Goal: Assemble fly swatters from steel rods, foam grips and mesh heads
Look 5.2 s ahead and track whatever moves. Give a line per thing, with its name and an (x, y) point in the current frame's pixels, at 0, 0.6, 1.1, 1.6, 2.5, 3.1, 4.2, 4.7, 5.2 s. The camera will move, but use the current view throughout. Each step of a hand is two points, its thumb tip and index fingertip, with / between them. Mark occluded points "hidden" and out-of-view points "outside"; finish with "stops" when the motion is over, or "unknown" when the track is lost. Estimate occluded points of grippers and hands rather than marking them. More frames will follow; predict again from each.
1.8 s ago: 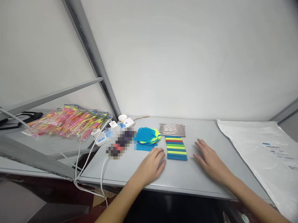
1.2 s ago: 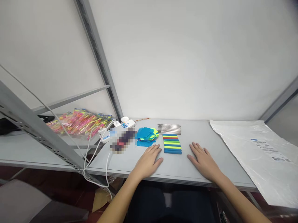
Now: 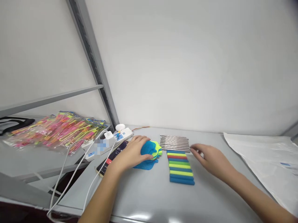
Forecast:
telescopic steel rod: (174, 136) (172, 137) (175, 124) (201, 151) (205, 157) (204, 159) (201, 160) (193, 175) (200, 166)
blue mesh swatter head: (148, 147) (147, 148) (148, 149) (151, 149) (175, 188) (173, 194) (156, 191) (151, 193) (153, 191)
blue foam grip: (182, 182) (182, 182) (182, 182) (182, 182) (182, 182) (182, 182) (182, 182) (175, 182) (181, 167)
left hand: (153, 155)/(152, 141) (148, 152)/(148, 143) (148, 151)/(148, 146) (154, 148)/(154, 142) (190, 168)/(187, 172) (190, 180)/(184, 184) (177, 180)/(168, 181) (166, 192)/(163, 177) (186, 180)/(184, 169)
right hand: (193, 149)/(190, 151) (163, 134)/(164, 136) (168, 123)/(168, 125) (194, 151)/(192, 148) (193, 162)/(197, 164) (192, 166)/(197, 171) (191, 166)/(195, 167) (181, 186)/(186, 186) (189, 173)/(188, 173)

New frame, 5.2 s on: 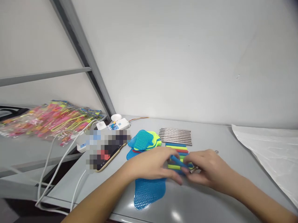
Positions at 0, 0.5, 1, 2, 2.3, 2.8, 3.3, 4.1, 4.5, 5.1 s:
telescopic steel rod: (203, 162) (230, 140) (203, 128) (183, 131) (176, 159) outside outside (110, 205) (126, 206) (192, 193)
blue mesh swatter head: (150, 188) (150, 188) (150, 188) (150, 188) (150, 188) (150, 188) (150, 188) (145, 193) (168, 180) (235, 167)
blue foam grip: (180, 164) (174, 156) (175, 159) (172, 156) (164, 182) hidden hidden outside outside hidden
left hand: (185, 181)/(183, 166) (183, 152)/(183, 160) (185, 155)/(179, 162) (184, 152)/(183, 159) (176, 167)/(179, 184) outside outside (105, 213)/(121, 211) (125, 214)/(133, 217) (192, 196)/(195, 209)
right hand: (189, 171)/(187, 170) (236, 114)/(228, 140) (222, 92)/(206, 127) (182, 113)/(179, 137) (192, 112)/(198, 146) (177, 154)/(178, 211) (136, 180)/(132, 222) outside/(137, 181) (165, 199)/(156, 178) (253, 170)/(245, 162)

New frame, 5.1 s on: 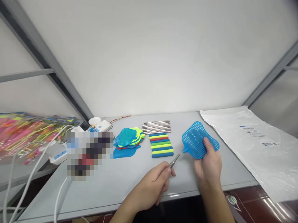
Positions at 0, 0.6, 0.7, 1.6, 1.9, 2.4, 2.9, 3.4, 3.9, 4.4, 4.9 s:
telescopic steel rod: (170, 167) (173, 164) (173, 164) (171, 174) (168, 174) (158, 184) (176, 175) (182, 163) (183, 150) (183, 141) (193, 132)
blue mesh swatter head: (199, 140) (200, 142) (200, 142) (197, 143) (197, 143) (180, 144) (199, 130) (213, 118) (212, 109) (216, 97) (252, 74)
blue foam grip: hidden hidden hidden hidden hidden outside outside outside (140, 222) hidden hidden
left hand: (169, 168)/(173, 177) (172, 165)/(177, 176) (172, 166)/(176, 176) (174, 175)/(173, 189) (167, 177)/(167, 181) (171, 168)/(178, 174) (178, 178)/(178, 195) (177, 174)/(175, 193) (171, 170)/(173, 187) (165, 164)/(167, 181) (157, 171)/(160, 186)
right hand: (206, 137)/(202, 134) (207, 138)/(203, 135) (206, 139)/(202, 135) (201, 141)/(196, 138) (202, 141)/(197, 135) (170, 156)/(160, 154) (190, 137)/(182, 136) (192, 139)/(186, 147) (186, 142)/(180, 151) (178, 141)/(171, 148) (184, 137)/(174, 141)

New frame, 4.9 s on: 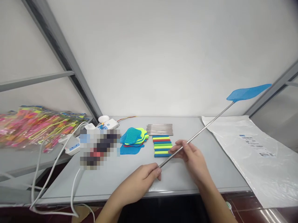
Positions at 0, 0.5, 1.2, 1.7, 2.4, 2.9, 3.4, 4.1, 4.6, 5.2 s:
telescopic steel rod: (194, 137) (219, 147) (258, 153) (268, 160) (239, 178) (185, 186) (173, 174) (164, 196) (200, 145) (192, 136)
blue mesh swatter head: (248, 93) hidden hidden hidden hidden outside (249, 164) (238, 197) (217, 115) (186, 123)
blue foam grip: hidden hidden outside (150, 219) (126, 220) (116, 218) (118, 208) (136, 209) (195, 168) hidden
left hand: (160, 167)/(161, 181) (154, 195)/(151, 211) (165, 218)/outside (153, 211)/(160, 220) (129, 217)/(133, 217) (121, 216)/(124, 219) (123, 202)/(128, 210) (141, 199)/(146, 210) (197, 175)/(195, 167) (147, 145)/(150, 147)
right hand: (185, 141)/(177, 144) (216, 139)/(207, 140) (223, 149)/(220, 165) (204, 170)/(201, 188) (225, 169)/(203, 156) (206, 172)/(188, 160) (225, 140)/(222, 139) (205, 168)/(199, 154) (197, 152)/(191, 145) (191, 137)/(192, 133)

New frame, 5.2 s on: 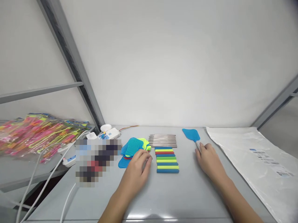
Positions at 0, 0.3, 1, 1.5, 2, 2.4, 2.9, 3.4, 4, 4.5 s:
telescopic steel rod: (162, 135) (162, 135) (163, 134) (182, 135) (185, 145) (193, 149) (196, 133) (185, 131) (170, 144) (147, 168)
blue foam grip: (168, 171) (168, 171) (169, 172) (169, 172) (172, 173) (171, 168) (171, 162) (169, 164) (160, 172) (146, 184)
left hand: (150, 158)/(153, 161) (167, 152)/(164, 156) (170, 168)/(164, 166) (163, 174)/(161, 172) (166, 174)/(169, 172) (175, 160)/(174, 158) (177, 159)/(179, 161) (176, 159)/(172, 167) (169, 168)/(168, 176) (151, 178)/(146, 189)
right hand: (198, 150)/(199, 145) (170, 132)/(171, 137) (158, 131)/(160, 133) (177, 134)/(184, 141) (181, 145)/(174, 138) (184, 146)/(179, 143) (193, 123)/(191, 125) (180, 121)/(175, 129) (165, 137)/(160, 147) (141, 144)/(140, 156)

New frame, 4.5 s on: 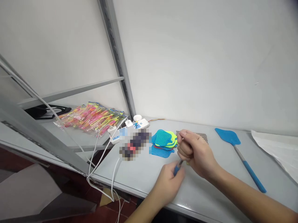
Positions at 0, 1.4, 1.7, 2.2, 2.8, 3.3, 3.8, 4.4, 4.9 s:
telescopic steel rod: (183, 156) (172, 153) (168, 150) (166, 154) (182, 158) (188, 159) (188, 161) (189, 163) (190, 152)
blue foam grip: (176, 172) hidden (168, 164) (167, 169) (174, 171) (178, 172) (178, 173) (179, 173) hidden
blue mesh swatter head: (162, 138) (162, 138) (162, 138) (158, 140) (204, 129) (214, 137) (218, 137) (212, 138) (223, 131)
left hand: (182, 167)/(178, 176) (181, 159)/(186, 158) (176, 156)/(174, 162) (172, 160)/(172, 167) (182, 166)/(180, 175) (187, 167)/(184, 178) (187, 167)/(184, 179) (187, 168)/(187, 179) (188, 158)/(185, 163)
right hand: (180, 132)/(179, 143) (170, 139)/(169, 154) (165, 122)/(155, 127) (160, 149)/(156, 140) (209, 133)/(208, 132) (217, 143)/(218, 157) (212, 146)/(215, 159) (208, 146)/(213, 159) (216, 140)/(222, 153)

